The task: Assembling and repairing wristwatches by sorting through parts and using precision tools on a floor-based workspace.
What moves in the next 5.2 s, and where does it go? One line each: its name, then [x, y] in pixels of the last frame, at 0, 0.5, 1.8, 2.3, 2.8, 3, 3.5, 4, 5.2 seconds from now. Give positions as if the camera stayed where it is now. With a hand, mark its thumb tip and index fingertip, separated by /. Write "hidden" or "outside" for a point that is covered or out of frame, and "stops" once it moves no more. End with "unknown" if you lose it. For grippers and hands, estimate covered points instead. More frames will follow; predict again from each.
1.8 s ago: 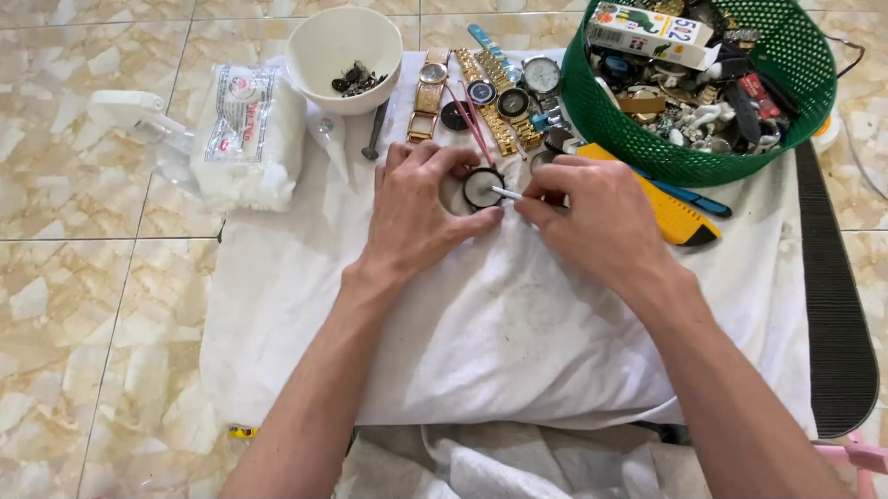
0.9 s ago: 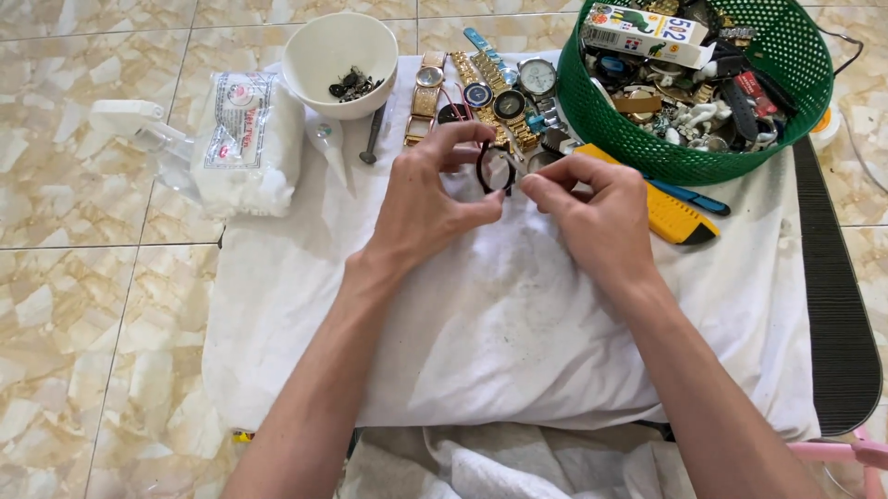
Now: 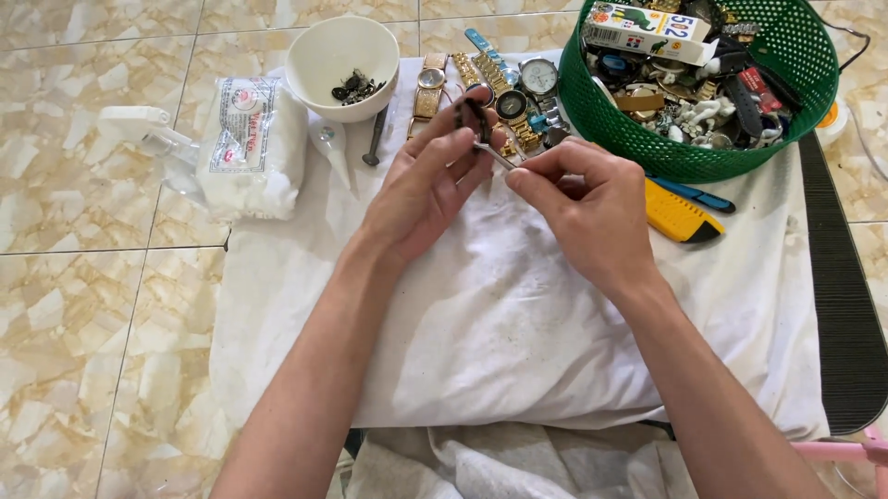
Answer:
black round watch case: [473, 122] [463, 137] [462, 135] [461, 133] [471, 150] [473, 156] [489, 162] [491, 170] [495, 185]
metal tweezers with cotton tip: [505, 162] [512, 152] [520, 158] [528, 164] [518, 177] [525, 190] [528, 186] [525, 187] [528, 203]
clear round watch glass: [447, 188] [447, 188] [447, 188] [447, 188] [447, 188] [447, 188] [447, 188] [447, 188] [443, 162]
left hand: [466, 141]/[480, 92] [435, 127]/[469, 117] [439, 128]/[469, 113] [446, 121]/[457, 105] [493, 167]/[473, 112] [499, 182]/[481, 117] [482, 207]/[485, 114] [452, 197]/[462, 147] [469, 181]/[446, 126]
right hand: [513, 182]/[516, 177] [516, 163]/[521, 161] [529, 176]/[529, 174] [539, 185]/[540, 178] [516, 155]/[513, 164] [524, 157]/[520, 162] [522, 147]/[522, 153] [523, 154]/[523, 156] [516, 167]/[518, 173]

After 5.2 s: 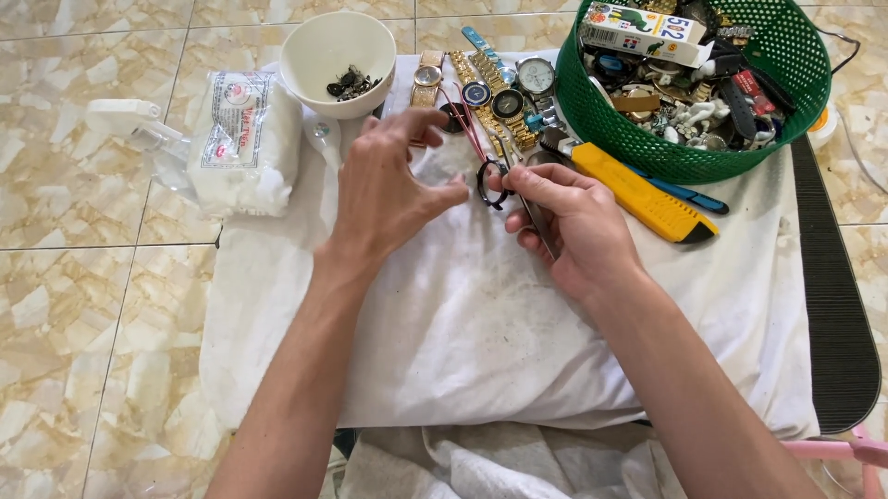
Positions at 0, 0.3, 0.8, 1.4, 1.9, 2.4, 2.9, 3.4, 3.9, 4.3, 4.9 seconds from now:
black round watch case: [494, 184] [499, 185] [499, 186] [501, 187] [524, 189] [520, 192] hidden hidden hidden hidden hidden
metal tweezers with cotton tip: [527, 202] [532, 199] [533, 203] [537, 205] [533, 190] [524, 158] [514, 160] [501, 160] [487, 155] [480, 162] [498, 143]
clear round watch glass: [444, 159] [456, 126] [451, 110] [450, 108] [462, 122] [466, 128] [469, 133] [468, 135] [461, 130] [455, 130] [463, 132]
left hand: [468, 179]/[445, 124] [464, 147]/[441, 70] [466, 137]/[400, 55] [462, 135]/[398, 58] [441, 123]/[449, 88] [440, 122]/[473, 100] [444, 128]/[474, 106] [443, 131]/[472, 108] [435, 128]/[466, 108] [427, 127]/[459, 110] [438, 130]/[463, 118]
right hand: [515, 166]/[518, 173] [532, 171]/[522, 168] [531, 171]/[517, 170] [532, 176]/[523, 173] [532, 194]/[528, 198] [528, 175]/[528, 172] [507, 170]/[512, 171] [498, 177]/[503, 181] [480, 169]/[483, 167] [477, 178]/[486, 176] [491, 155]/[499, 155]

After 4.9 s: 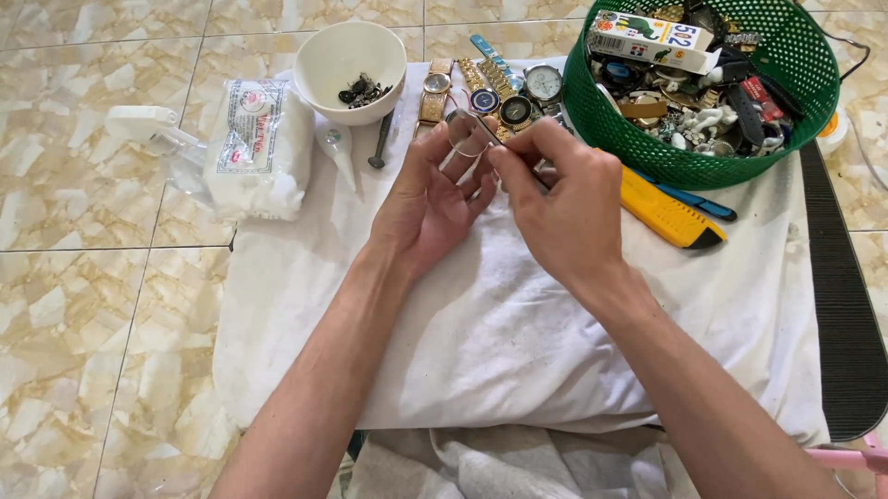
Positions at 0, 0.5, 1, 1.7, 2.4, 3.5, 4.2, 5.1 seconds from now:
metal tweezers with cotton tip: [502, 147] [503, 157] [497, 168] [493, 170] [498, 171] [504, 164] [544, 154] [529, 160]
left hand: [443, 134]/[468, 122] [446, 138]/[472, 111] [439, 139]/[460, 111] [429, 132]/[444, 107] [439, 132]/[450, 108] [444, 138]/[455, 112] [485, 146]/[439, 103] [443, 154]/[421, 76]
right hand: [496, 158]/[504, 158] [497, 171]/[503, 163] [491, 179]/[502, 183] [488, 184]/[497, 181] [496, 179]/[495, 180] [497, 177]/[499, 177] [550, 171]/[552, 172] [532, 168]/[537, 169]

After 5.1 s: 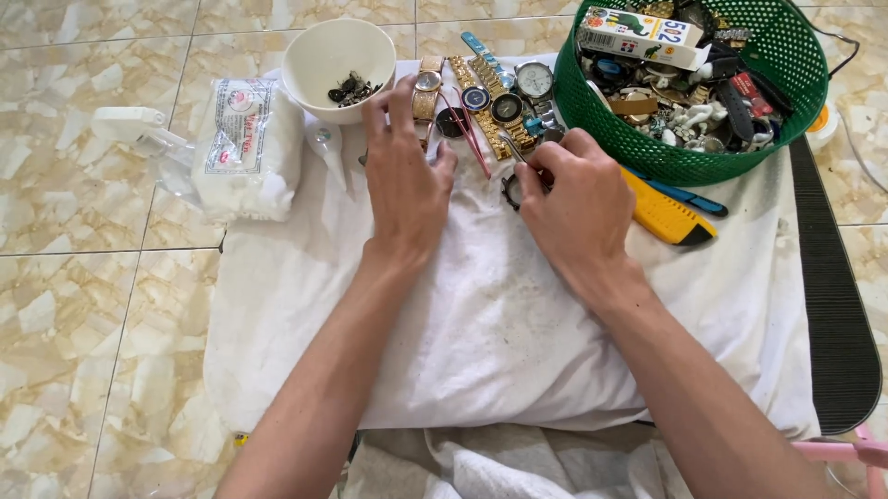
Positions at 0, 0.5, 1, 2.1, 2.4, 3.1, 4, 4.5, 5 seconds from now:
metal tweezers with cotton tip: [520, 157] [518, 163] [566, 205] stops
white 502 glue box: [642, 37] [642, 37] [642, 37] [642, 37] [669, 8] [680, 1] stops
tan leather strap piece: [633, 105] [633, 105] [633, 105] [633, 105] [633, 105] [616, 59] [623, 80] [627, 92] [627, 92]
left hand: [436, 151]/[412, 73] [428, 157]/[410, 82] [433, 152]/[405, 81] [608, 132]/[611, 123] [600, 134]/[604, 124] [600, 76]/[592, 59] [611, 62]/[605, 59] [588, 34]/[582, 45] [608, 44]/[606, 40]
right hand: [524, 165]/[529, 165] [516, 169]/[527, 164] [626, 116]/[616, 119] [682, 114]/[661, 80] [662, 121]/[668, 83] [712, 94]/[689, 80] [640, 144]/[652, 83] [657, 112]/[671, 64] [727, 71]/[713, 49]

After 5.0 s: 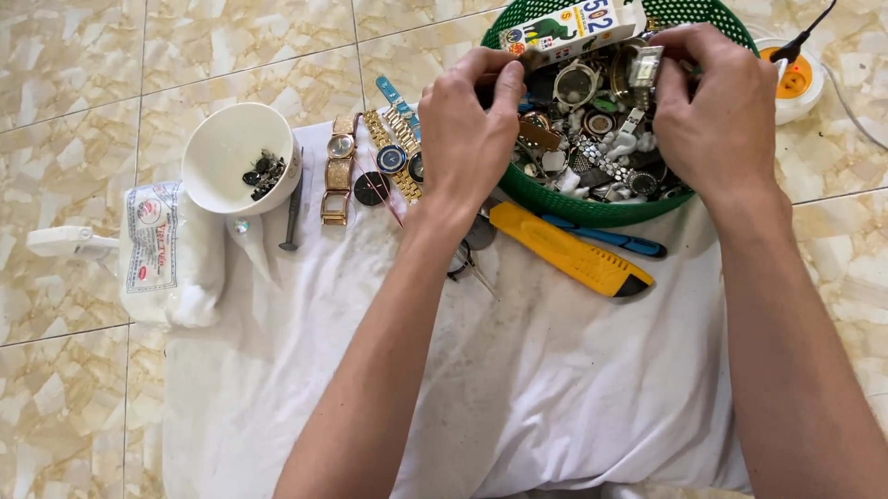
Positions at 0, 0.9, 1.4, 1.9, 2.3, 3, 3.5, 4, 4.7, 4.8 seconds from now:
gray-brown leather watch strap: hidden hidden hidden [670, 92] [670, 92] [605, 68] [607, 97] [624, 131] hidden hidden
black strap wristwatch: hidden hidden hidden hidden hidden [631, 44] [631, 44] [648, 57] hidden hidden
left hand: [517, 71]/[518, 61] [533, 144]/[559, 105] [536, 170]/[555, 108] [553, 101]/[555, 96] [591, 122]/[586, 111] [555, 105]/[587, 71] [586, 136]/[586, 104] [592, 164]/[617, 132] [595, 101]/[555, 92] [636, 105]/[600, 121]
right hand: [673, 62]/[654, 38] [656, 120]/[623, 82] [642, 123]/[620, 77] [718, 33]/[689, 18] [712, 46]/[673, 39] [768, 30]/[745, 13] [721, 14]/[687, 21] [679, 53]/[691, 60] [644, 104]/[638, 73] [665, 85]/[648, 68]

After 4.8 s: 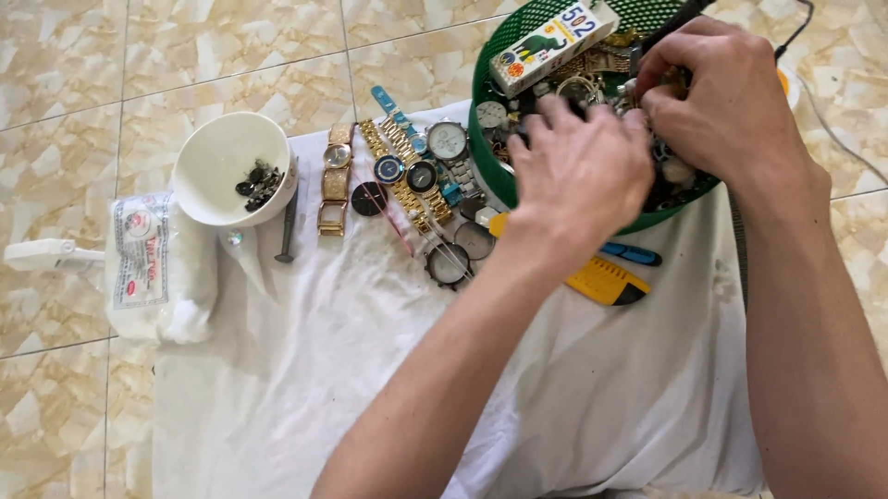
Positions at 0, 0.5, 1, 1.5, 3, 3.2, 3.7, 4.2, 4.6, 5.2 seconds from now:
white 502 glue box: [552, 44] [539, 47] [557, 61] [540, 63] [555, 75] [568, 85] [616, 112] [615, 121] [601, 110] [545, 94]
left hand: [634, 115]/[597, 129] [638, 170]/[621, 150] [626, 177]/[618, 115] [613, 120]/[559, 104] [574, 146]/[569, 105] [575, 131]/[550, 100] [581, 154]/[588, 106] [569, 159]/[596, 104] [546, 152]/[563, 78] [522, 141]/[511, 117]
right hand: [661, 96]/[645, 79] [589, 65]/[570, 42] [595, 61]/[592, 43] [624, 73]/[612, 61] [696, 66]/[640, 70] [652, 71]/[619, 76] [691, 54]/[658, 38] [656, 104]/[654, 42] [657, 102]/[645, 42] [603, 121]/[590, 81]

